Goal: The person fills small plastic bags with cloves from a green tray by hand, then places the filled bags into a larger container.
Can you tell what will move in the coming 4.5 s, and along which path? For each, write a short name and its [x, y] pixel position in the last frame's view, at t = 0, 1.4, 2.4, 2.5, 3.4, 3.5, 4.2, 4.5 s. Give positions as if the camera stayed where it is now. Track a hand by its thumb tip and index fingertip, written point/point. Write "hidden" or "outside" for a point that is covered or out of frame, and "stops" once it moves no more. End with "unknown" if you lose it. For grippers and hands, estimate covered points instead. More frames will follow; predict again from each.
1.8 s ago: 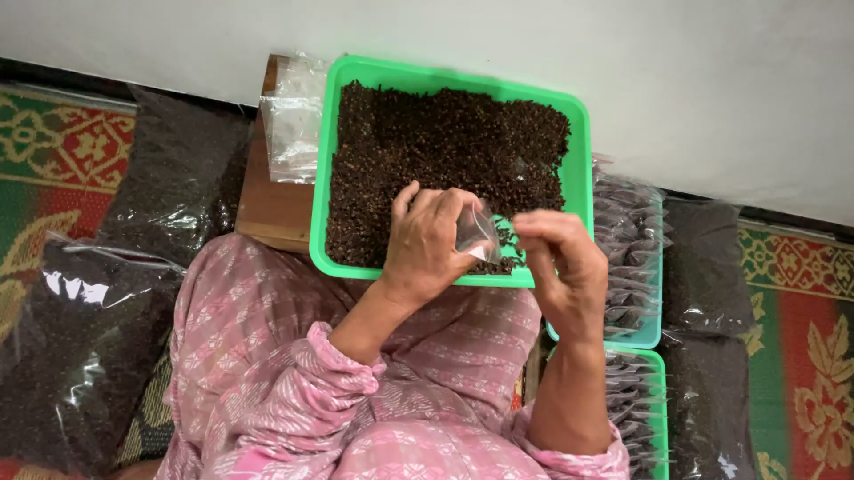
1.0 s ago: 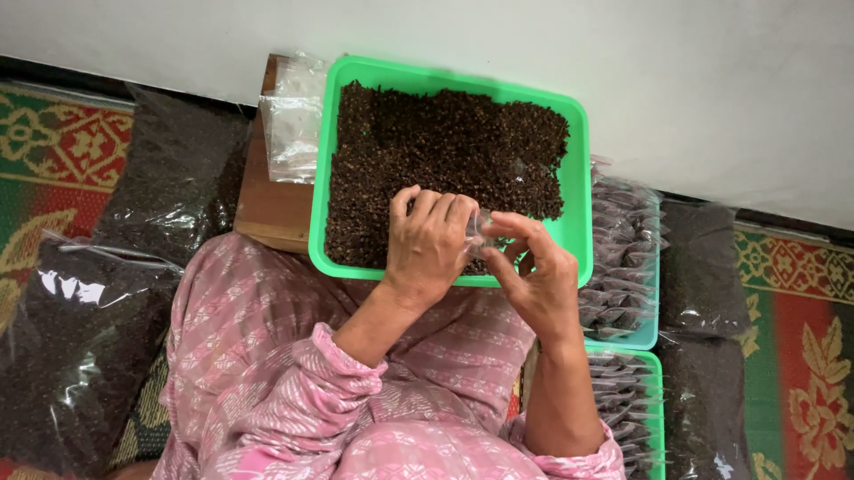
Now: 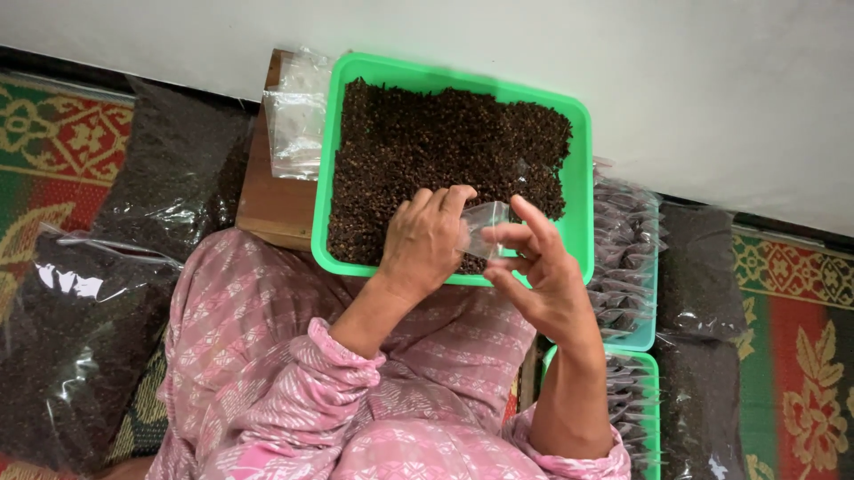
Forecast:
small clear plastic bag: [483, 229] [489, 224] [431, 193] stops
left hand: [462, 223]/[469, 193] [468, 228]/[468, 229] [459, 205]/[436, 169] [457, 204]/[431, 164] [460, 193]/[433, 169] [459, 204]/[434, 169] [450, 189]/[429, 175] [457, 199]/[430, 177]
right hand: [487, 273]/[519, 198] [512, 226]/[540, 174] [499, 253]/[504, 203] [491, 261]/[499, 219] [462, 197]/[452, 177] [450, 196]/[439, 177] [430, 235]/[435, 191] [449, 254]/[446, 225]

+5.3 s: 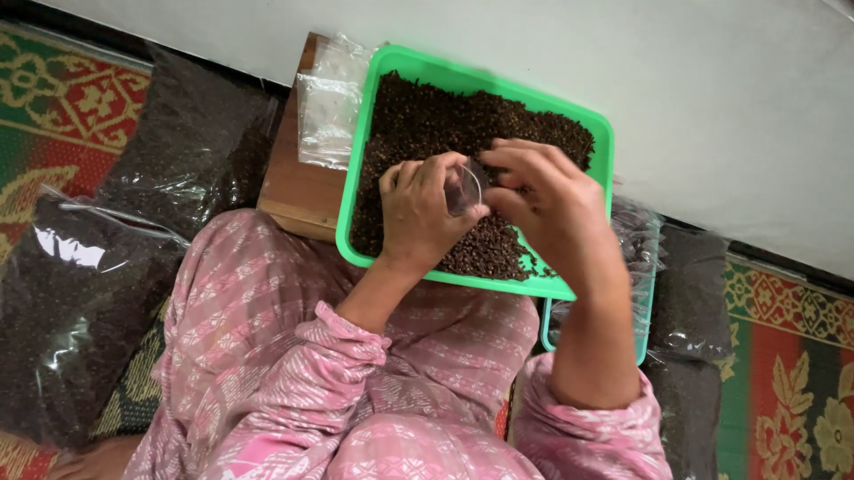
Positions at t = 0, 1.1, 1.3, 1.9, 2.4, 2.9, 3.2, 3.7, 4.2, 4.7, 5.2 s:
left hand: [479, 196]/[460, 160] [471, 200]/[460, 171] [471, 201]/[461, 173] [471, 199]/[459, 176] [472, 209]/[460, 180] [480, 203]/[457, 176] [476, 213]/[459, 178] [470, 204]/[457, 179] [473, 202]/[459, 175] [468, 203]/[457, 178] [488, 202]/[452, 176]
right hand: [487, 194]/[483, 155] [489, 218]/[487, 198] [498, 196]/[494, 176] [469, 231]/[476, 192] [502, 229]/[495, 217] [493, 195]/[489, 164] [514, 271]/[525, 231] [487, 211]/[483, 190] [497, 186]/[492, 153] [495, 233]/[492, 217] [463, 217]/[476, 193]

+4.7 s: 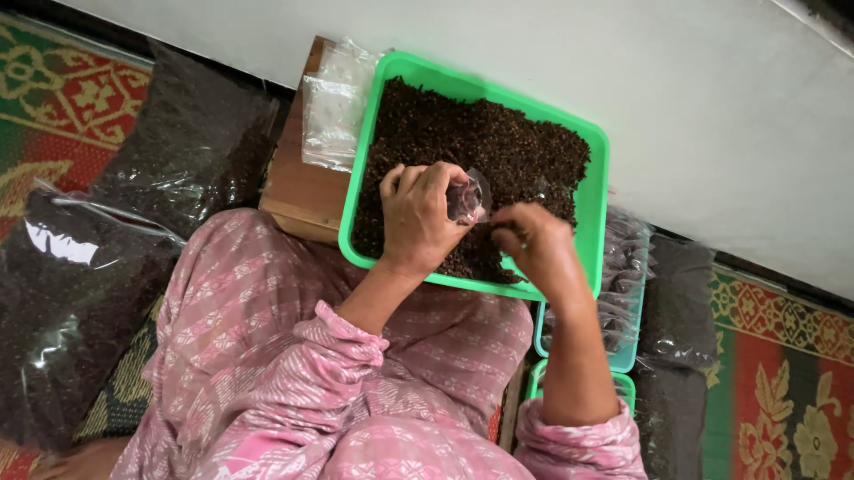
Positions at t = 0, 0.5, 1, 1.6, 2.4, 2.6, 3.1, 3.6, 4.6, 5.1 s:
small clear plastic bag: [468, 199] [462, 195] [494, 196] [492, 210] [664, 277] [676, 335] [610, 359] [604, 357] hidden hidden
small clear plastic bag: hidden hidden hidden hidden hidden hidden hidden hidden [319, 114] [327, 92]
left hand: [470, 208]/[460, 182] [491, 206]/[455, 180] [495, 230]/[475, 160] [497, 231]/[491, 196] [524, 250]/[527, 233] [523, 251]/[527, 235] [519, 247]/[524, 232] [515, 248]/[518, 234] [295, 167]/[302, 153] [350, 127]/[334, 122]
right hand: [495, 237]/[493, 221] [467, 220]/[480, 197] [521, 197]/[519, 196] [525, 203]/[536, 173] [686, 277]/[691, 274] [698, 340]/[700, 344] [626, 363]/[625, 362] [612, 368]/[618, 358] [622, 304]/[626, 284] [606, 286]/[606, 271]

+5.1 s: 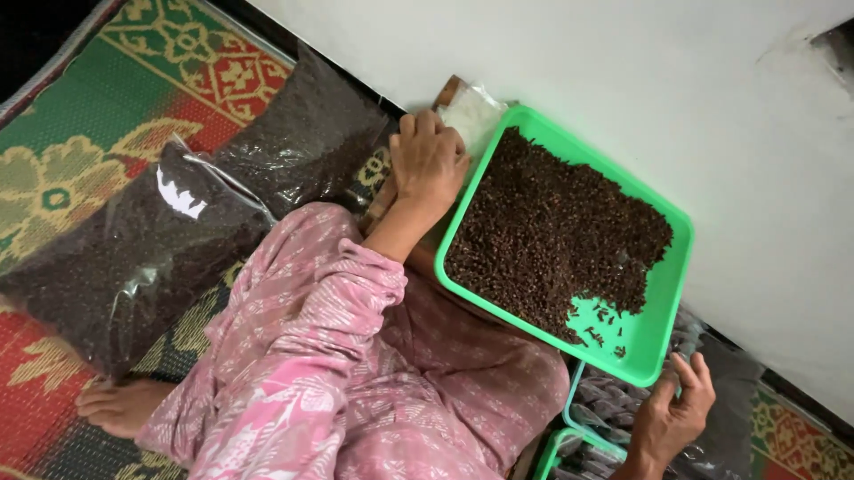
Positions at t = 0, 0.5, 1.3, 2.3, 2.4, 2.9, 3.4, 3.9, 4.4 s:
small clear plastic bag: [460, 127] [472, 135] [582, 295] [604, 285] [589, 283] [602, 296] stops
left hand: [469, 160]/[456, 153] [481, 142]/[466, 139] [584, 260]/[589, 249] [605, 287]/[581, 281] [602, 289]/[569, 283] [602, 291]/[580, 302] [603, 333]/[603, 306] [583, 285]/[579, 274] [582, 274]/[573, 281]
right hand: [674, 372]/[676, 357] [679, 376]/[681, 362] [601, 300]/[617, 279] [633, 299]/[655, 283] [640, 303]/[663, 287] [600, 299]/[632, 268] [603, 294]/[609, 277] [610, 301]/[632, 278] [627, 297]/[615, 297]

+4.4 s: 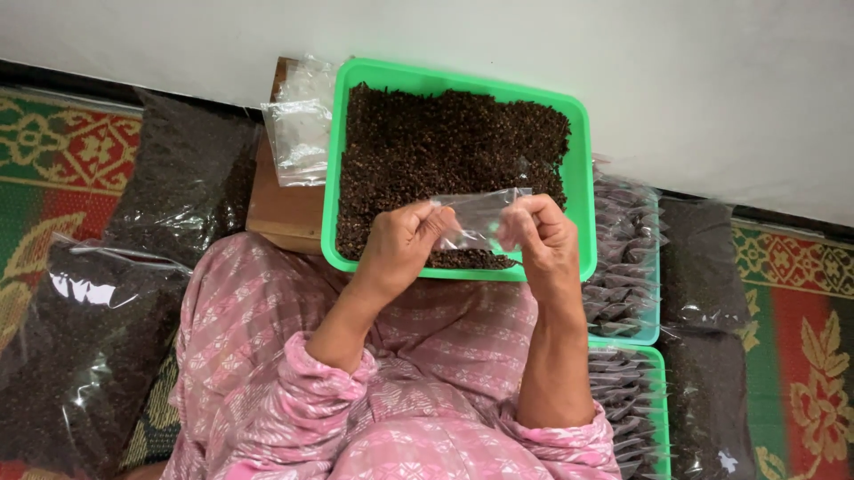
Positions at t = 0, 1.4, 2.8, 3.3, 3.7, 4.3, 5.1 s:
small clear plastic bag: [478, 221] [463, 209] [474, 206] [472, 216] [450, 221] [429, 208] [444, 208]
left hand: [455, 208]/[458, 217] [455, 224]/[444, 230] [444, 200]/[455, 215] [493, 251]/[451, 159] [482, 235]/[455, 184] [469, 225]/[426, 177] [473, 218]/[438, 176]
right hand: [512, 210]/[505, 215] [485, 217]/[491, 209] [505, 208]/[509, 205] [491, 211]/[494, 206] [461, 216]/[464, 202] [462, 244]/[476, 196] [477, 200]/[471, 177]

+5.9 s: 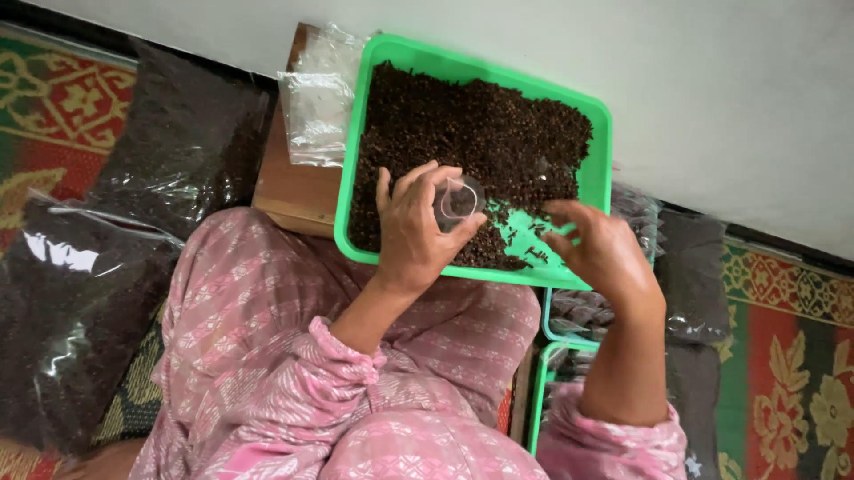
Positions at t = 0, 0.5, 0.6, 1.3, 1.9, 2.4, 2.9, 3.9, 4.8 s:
left hand: [485, 216]/[455, 175] [484, 213]/[454, 174] [482, 217]/[455, 178] [472, 206]/[454, 182] [469, 206]/[446, 183] [467, 200]/[443, 184] [475, 207]/[449, 183] [472, 220]/[444, 196] [468, 215]/[442, 186]
right hand: [547, 242]/[548, 214] [489, 259]/[493, 216] [466, 253]/[478, 198] [501, 202]/[497, 177] [461, 188]/[453, 155] [465, 226]/[466, 201] [496, 215]/[490, 197] [484, 258]/[499, 206] [505, 187]/[494, 167]

